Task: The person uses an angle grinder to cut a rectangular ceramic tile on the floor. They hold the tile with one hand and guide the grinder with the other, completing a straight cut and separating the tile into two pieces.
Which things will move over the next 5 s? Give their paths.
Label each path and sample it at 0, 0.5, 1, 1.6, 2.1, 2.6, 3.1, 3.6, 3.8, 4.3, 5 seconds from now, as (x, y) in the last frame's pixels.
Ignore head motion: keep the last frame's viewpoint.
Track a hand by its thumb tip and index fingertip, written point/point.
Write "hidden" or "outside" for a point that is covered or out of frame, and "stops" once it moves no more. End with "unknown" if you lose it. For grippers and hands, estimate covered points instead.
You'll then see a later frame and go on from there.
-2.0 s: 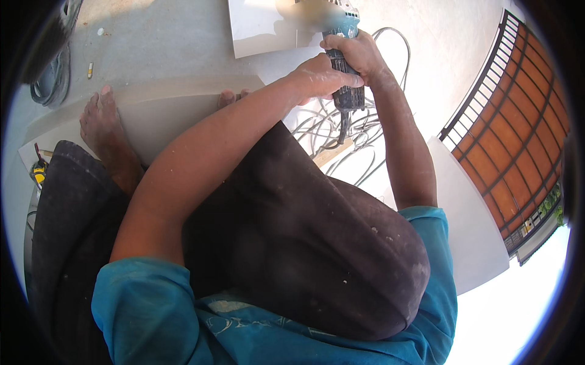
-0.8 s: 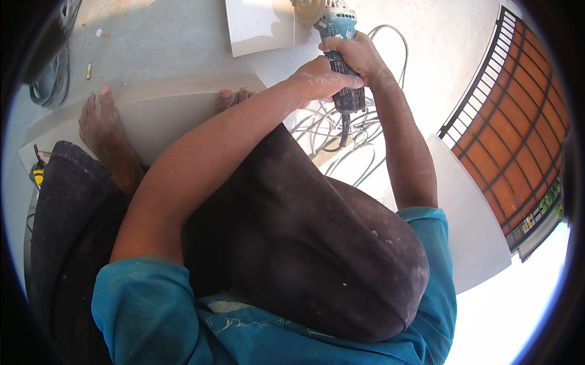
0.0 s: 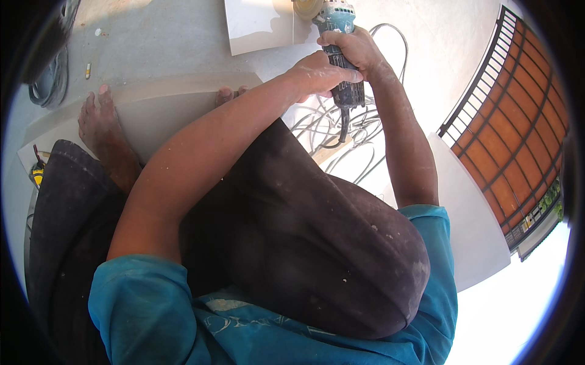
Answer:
teal corded angle grinder: (341, 45) (339, 52) (340, 48) (340, 56) (338, 53) (339, 61) (337, 61) (338, 66) (337, 68) (337, 74) (335, 83)
left hand: (361, 78)/(351, 73) (360, 85)/(351, 80) (360, 82)/(349, 77) (357, 91)/(345, 85) (360, 87)/(349, 81) (360, 95)/(347, 88) (359, 95)/(346, 87) (359, 100)/(346, 90) (357, 102)/(347, 93) (358, 109)/(350, 101) (358, 119)/(342, 102)
right hand: (323, 42)/(323, 43) (324, 49)/(324, 48) (323, 46)/(323, 46) (324, 53)/(325, 55) (323, 51)/(324, 52) (324, 59)/(324, 57) (323, 58)/(325, 59) (323, 63)/(323, 62) (323, 66)/(324, 66) (323, 72)/(324, 70) (321, 82)/(325, 80)

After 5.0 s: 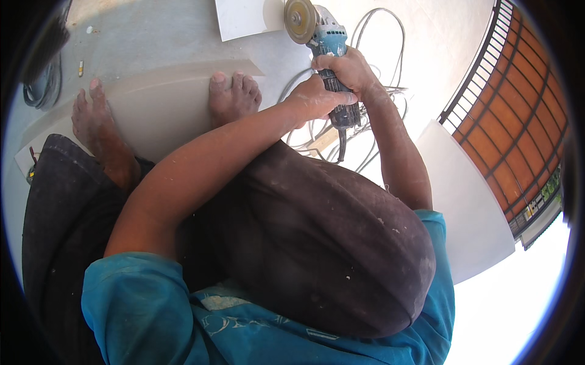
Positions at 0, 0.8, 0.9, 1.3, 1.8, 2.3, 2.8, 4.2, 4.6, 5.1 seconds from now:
teal corded angle grinder: (332, 66) (330, 75) (329, 75) (329, 76) (330, 70) (332, 60) (332, 55) stops
left hand: (358, 100)/(339, 86) (351, 110)/(341, 102) (351, 110)/(341, 102) (351, 109)/(343, 102) (352, 105)/(338, 94) (357, 95)/(342, 84) (353, 87)/(339, 80) stops
right hand: (317, 65)/(321, 63) (316, 75)/(318, 73) (316, 75)/(318, 74) (317, 75)/(318, 74) (314, 69)/(318, 66) (317, 58)/(319, 58) (317, 53)/(318, 52) stops

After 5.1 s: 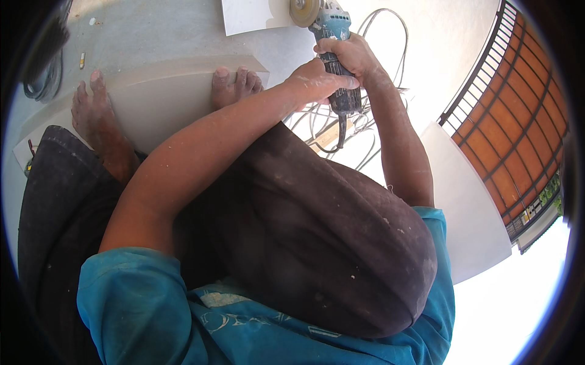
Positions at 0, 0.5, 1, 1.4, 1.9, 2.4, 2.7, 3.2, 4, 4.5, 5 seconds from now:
teal corded angle grinder: (335, 52) (335, 60) (334, 57) (333, 62) (333, 63) (332, 66) stops
left hand: (356, 84)/(343, 77) (359, 93)/(345, 84) (357, 89)/(345, 82) (357, 95)/(344, 85) (357, 96)/(345, 87) (357, 99)/(339, 85) (354, 103)/(341, 93) (354, 107)/(338, 94) (354, 105)/(339, 93) (355, 108)/(336, 93) (353, 103)/(339, 94)

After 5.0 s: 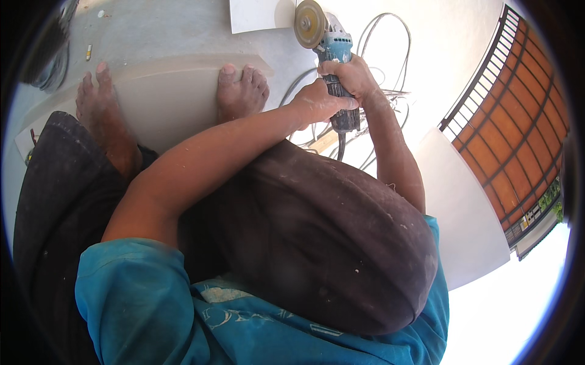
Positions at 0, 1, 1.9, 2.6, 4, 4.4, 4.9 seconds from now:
teal corded angle grinder: (335, 72) (360, 92) (364, 89) (353, 72) outside outside outside
rectangular cream ceramic tile: (277, 13) outside outside outside outside outside outside
left hand: (356, 105)/(342, 96) outside outside outside unknown
right hand: (323, 70)/(325, 68) (353, 88)/(349, 85) (355, 89)/(351, 83) (335, 72)/(341, 61) (327, 5)/outside outside outside

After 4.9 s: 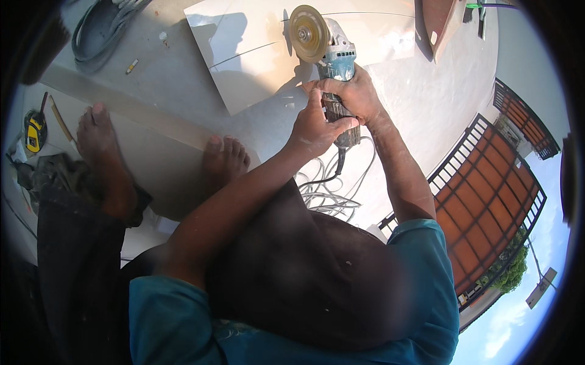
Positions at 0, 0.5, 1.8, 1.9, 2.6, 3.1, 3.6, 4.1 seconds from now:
teal corded angle grinder: (336, 80) (338, 74) (338, 69) stops
left hand: (355, 122)/(331, 88) (360, 114)/(333, 86) (360, 107)/(334, 85) stops
right hand: (321, 83)/(323, 72) (325, 76)/(325, 66) stops

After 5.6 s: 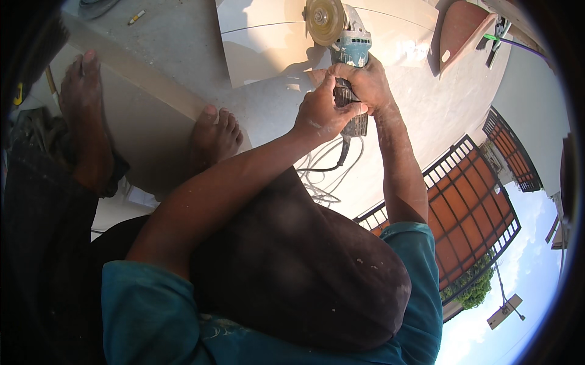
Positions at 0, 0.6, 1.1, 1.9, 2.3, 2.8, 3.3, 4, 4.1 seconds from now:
teal corded angle grinder: (351, 67) (351, 66) (364, 87) (307, 165) (299, 147) (301, 149) (300, 145) stops
rectangular cream ceramic tile: (301, 27) (301, 27) (301, 27) (312, 54) (316, 67) (309, 73) (304, 77) (299, 80) (300, 81)
left hand: (366, 110)/(339, 76) (363, 107)/(341, 75) (312, 79)/(304, 55) (268, 28)/(236, 32) (276, 54)/(248, 63) (271, 65)/(247, 73) (272, 68)/(248, 74) stops
right hand: (335, 69)/(337, 60) (336, 67)/(337, 59) (351, 87)/(353, 77) (297, 162)/(302, 154) (288, 143)/(297, 138) (291, 147)/(299, 139) (289, 142)/(298, 135) stops

